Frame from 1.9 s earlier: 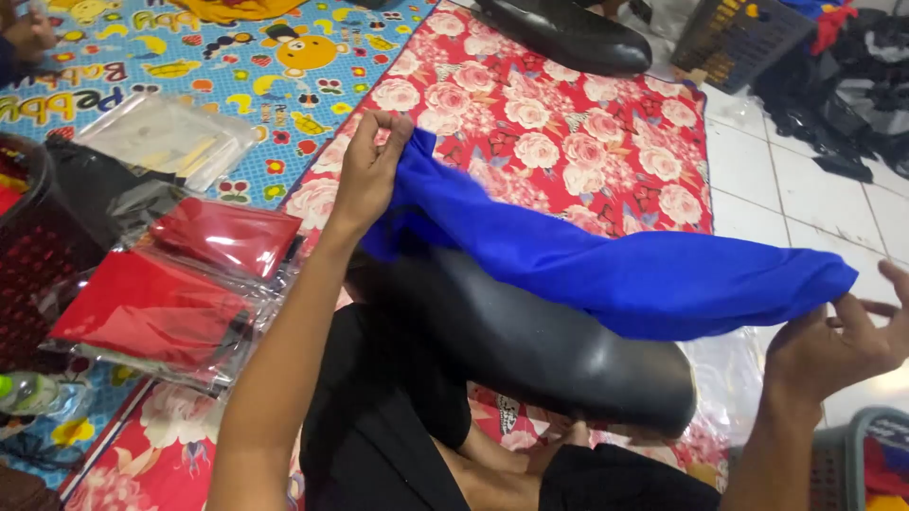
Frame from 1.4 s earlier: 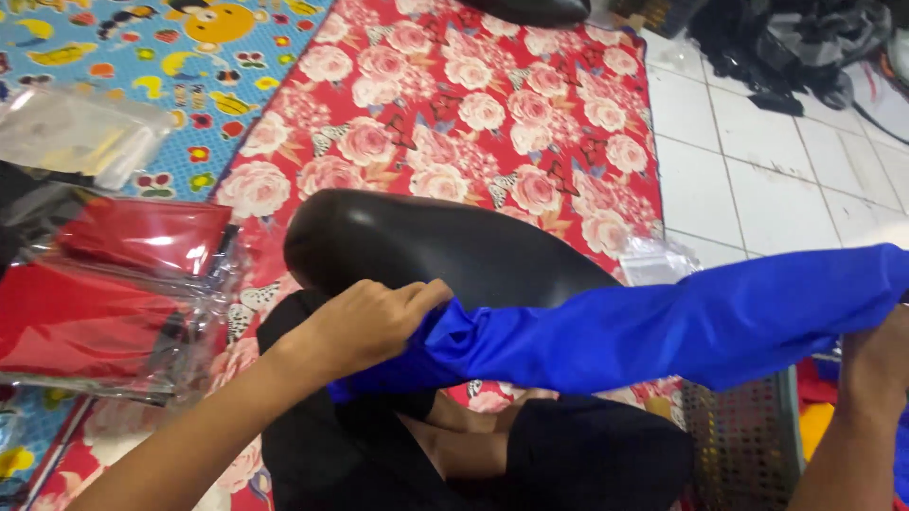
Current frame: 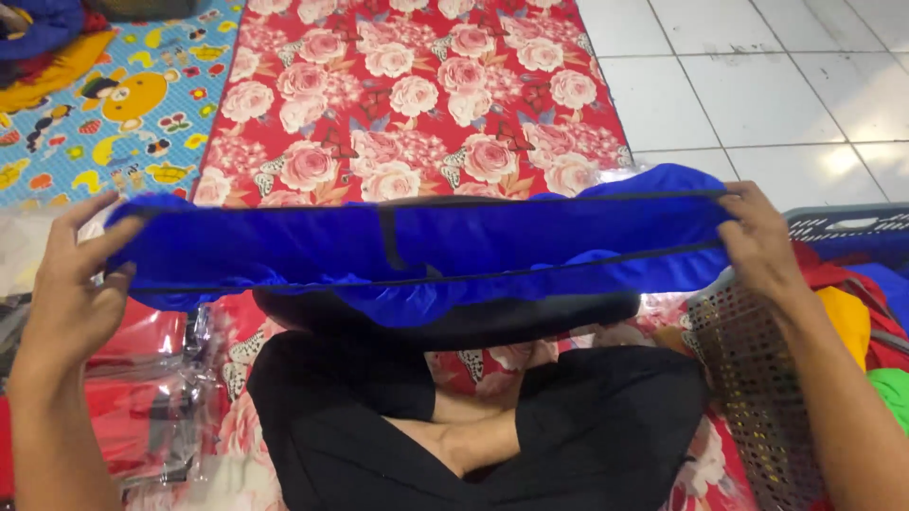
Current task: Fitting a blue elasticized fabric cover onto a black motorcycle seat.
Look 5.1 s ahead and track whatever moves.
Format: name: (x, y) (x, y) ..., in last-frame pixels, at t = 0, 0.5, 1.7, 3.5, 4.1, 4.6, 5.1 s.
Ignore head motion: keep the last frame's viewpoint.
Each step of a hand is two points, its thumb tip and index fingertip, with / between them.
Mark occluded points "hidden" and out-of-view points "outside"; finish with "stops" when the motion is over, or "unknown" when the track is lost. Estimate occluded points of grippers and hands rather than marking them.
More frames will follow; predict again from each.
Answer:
blue elasticized fabric seat cover: (419, 247) (416, 255) (455, 266) (429, 174) (430, 217) (434, 161) (440, 167)
left hand: (121, 265)/(147, 221) (173, 237)/(125, 177) (156, 242)/(160, 229) (151, 145)/(187, 133) (161, 146)/(165, 128) (189, 131)/(201, 102) (207, 158)/(225, 128)
right hand: (726, 223)/(712, 203) (742, 256)/(697, 228) (752, 266)/(754, 264) (737, 179)/(686, 165) (723, 195)/(721, 173) (726, 145)/(712, 139) (687, 161)/(760, 124)

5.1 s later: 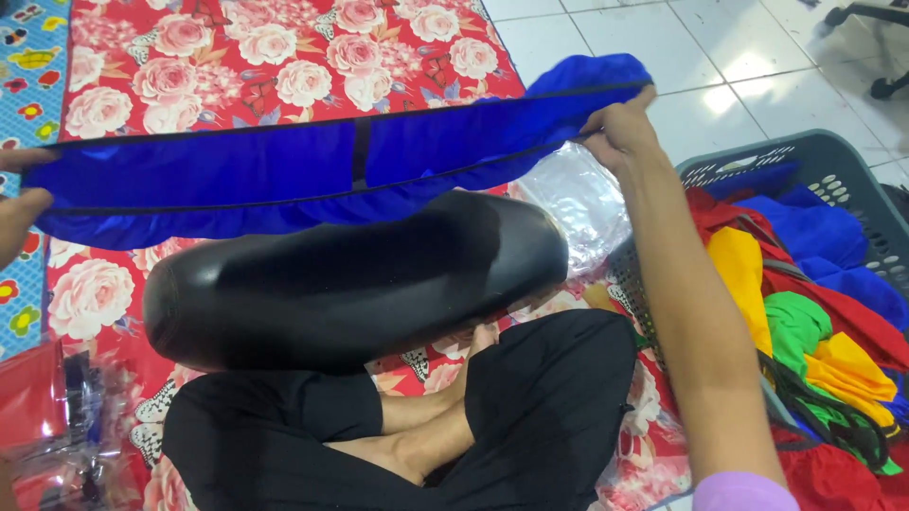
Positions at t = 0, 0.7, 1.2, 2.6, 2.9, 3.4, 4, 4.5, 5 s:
blue elasticized fabric seat cover: (341, 168) (337, 190) (340, 121) (372, 232) stops
left hand: (44, 198)/(59, 157) (46, 200)/(46, 160) (35, 184)/(24, 145) (165, 332)/(164, 319) (191, 347)/(177, 339) (358, 307)/(360, 279) (471, 283)/(476, 273) (483, 278)/(478, 280) (481, 275)/(475, 279)
right hand: (591, 128)/(652, 81) (594, 167)/(586, 135) (606, 119)/(603, 97) (575, 247)/(579, 250) (572, 272)/(573, 265) (506, 274)/(503, 251) (502, 277)/(509, 278) (516, 270)/(519, 271) (508, 274)/(512, 273)

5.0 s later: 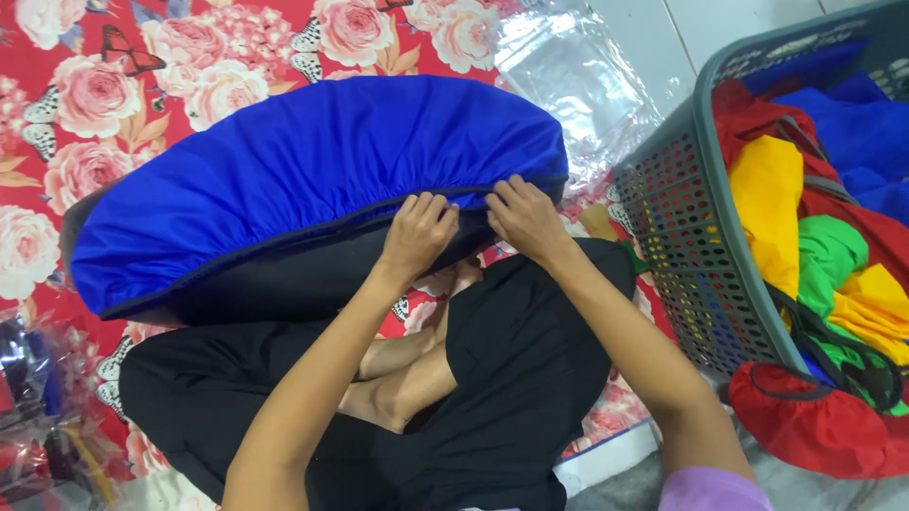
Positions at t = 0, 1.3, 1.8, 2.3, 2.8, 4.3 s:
left hand: (456, 209)/(450, 214) (484, 237)/(483, 206) (481, 238)/(480, 204) (482, 234)/(477, 205) (444, 204)/(449, 210) (419, 210)/(416, 222)
right hand: (488, 206)/(493, 204) (555, 166)/(559, 171) (560, 169)/(564, 171) (563, 173)/(564, 180) (564, 177)/(562, 181) (570, 187)/(573, 184)

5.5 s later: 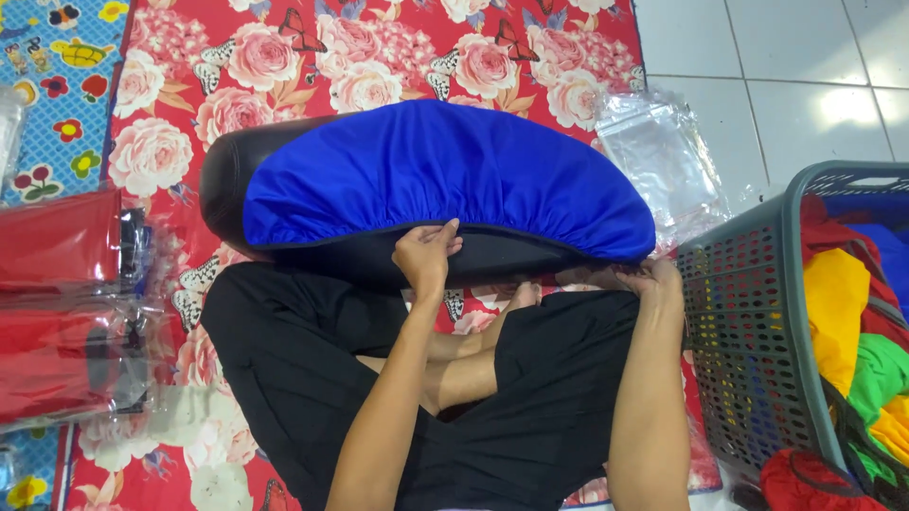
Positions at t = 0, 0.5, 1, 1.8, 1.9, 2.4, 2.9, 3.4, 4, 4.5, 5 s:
blue elasticized fabric seat cover: (447, 170) (443, 169) (444, 167) (424, 169) (421, 164) (410, 159) (403, 145) (399, 152) (397, 154) (364, 156) (349, 151)
left hand: (460, 221)/(445, 225) (461, 222)/(449, 231) (283, 245)/(244, 229) (248, 216)/(239, 214) (246, 219)/(238, 216) (220, 209)/(206, 214) (190, 202)/(201, 220) (177, 206)/(184, 216) (230, 199)/(221, 209) (222, 204)/(221, 208) (195, 202)/(206, 212)
right hand: (640, 257)/(638, 252) (681, 232)/(699, 226) (447, 231)/(441, 218) (448, 232)/(435, 227) (446, 232)/(435, 225) (425, 224)/(413, 216) (393, 206)/(389, 200) (397, 206)/(391, 206) (353, 217)/(371, 195) (255, 180)/(253, 182) (252, 178)/(249, 183)

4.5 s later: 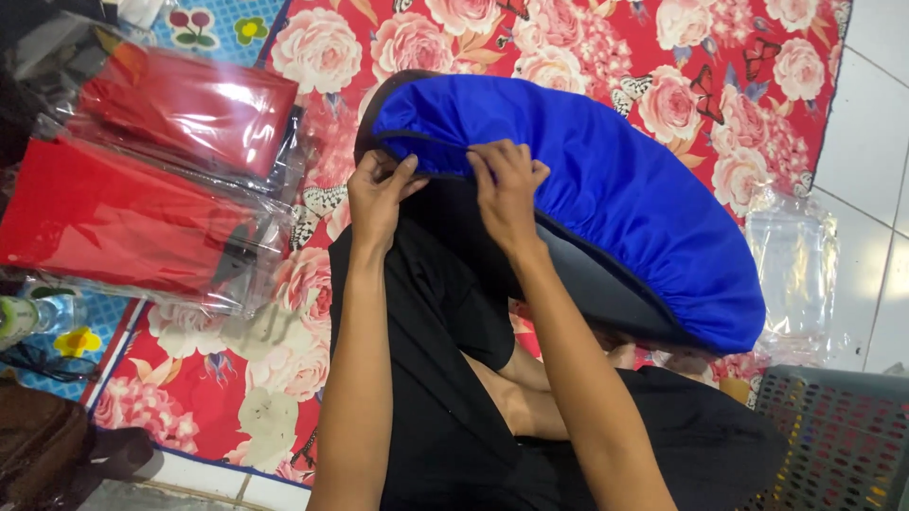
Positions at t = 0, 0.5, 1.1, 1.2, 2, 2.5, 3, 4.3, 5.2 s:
blue elasticized fabric seat cover: (589, 177) (583, 169) (584, 170) (589, 171) (600, 177) (600, 174) (605, 180) (640, 198) (637, 203)
left hand: (413, 157)/(403, 158) (391, 145)/(393, 158) (380, 143)/(381, 156) (386, 142)/(383, 158) (385, 147)/(385, 167) (380, 146)/(378, 160) (459, 176)/(431, 182) (661, 300)/(674, 301) (671, 299)/(670, 297)
right hand: (469, 153)/(465, 153) (471, 151)/(465, 155) (467, 201)/(454, 173) (472, 208)/(464, 178) (593, 228)/(592, 225) (581, 242)/(581, 231) (670, 307)/(684, 297) (761, 352)/(779, 343) (742, 365)/(753, 353)

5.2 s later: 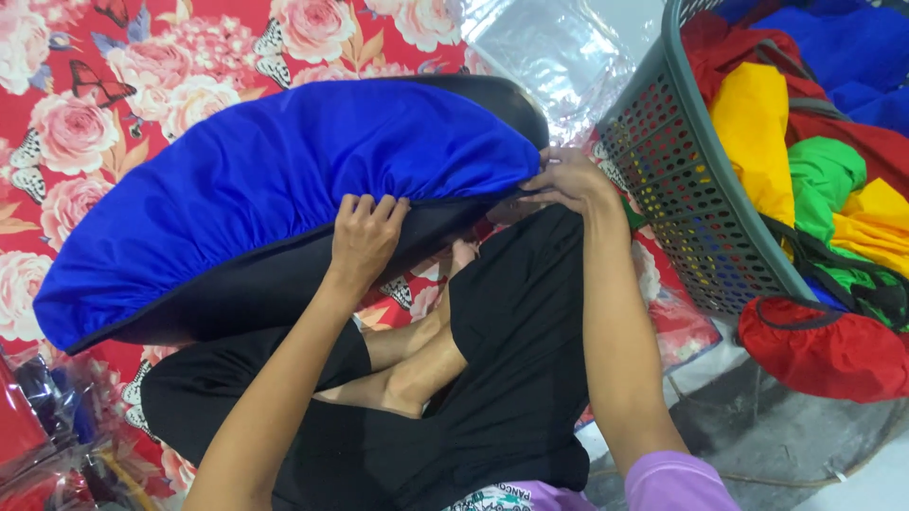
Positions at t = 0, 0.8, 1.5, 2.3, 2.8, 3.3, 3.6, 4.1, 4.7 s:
blue elasticized fabric seat cover: (284, 173) (282, 164) (288, 170) (263, 180) (250, 181) (254, 183) (252, 185) (210, 206) (223, 198)
left hand: (399, 206)/(403, 201) (393, 199)/(402, 194) (413, 200)/(403, 199) (394, 209)/(398, 203) (46, 337)/(30, 360) (59, 337)/(84, 351) (51, 340)/(68, 348) outside (1, 377)/(18, 404)
right hand: (515, 186)/(525, 162) (526, 154)/(530, 122) (491, 180)/(496, 148) (447, 191)/(434, 188) (443, 196)/(431, 193) (438, 193)/(429, 188) (441, 193)/(434, 188) (407, 185)/(406, 183) (415, 187)/(410, 181)

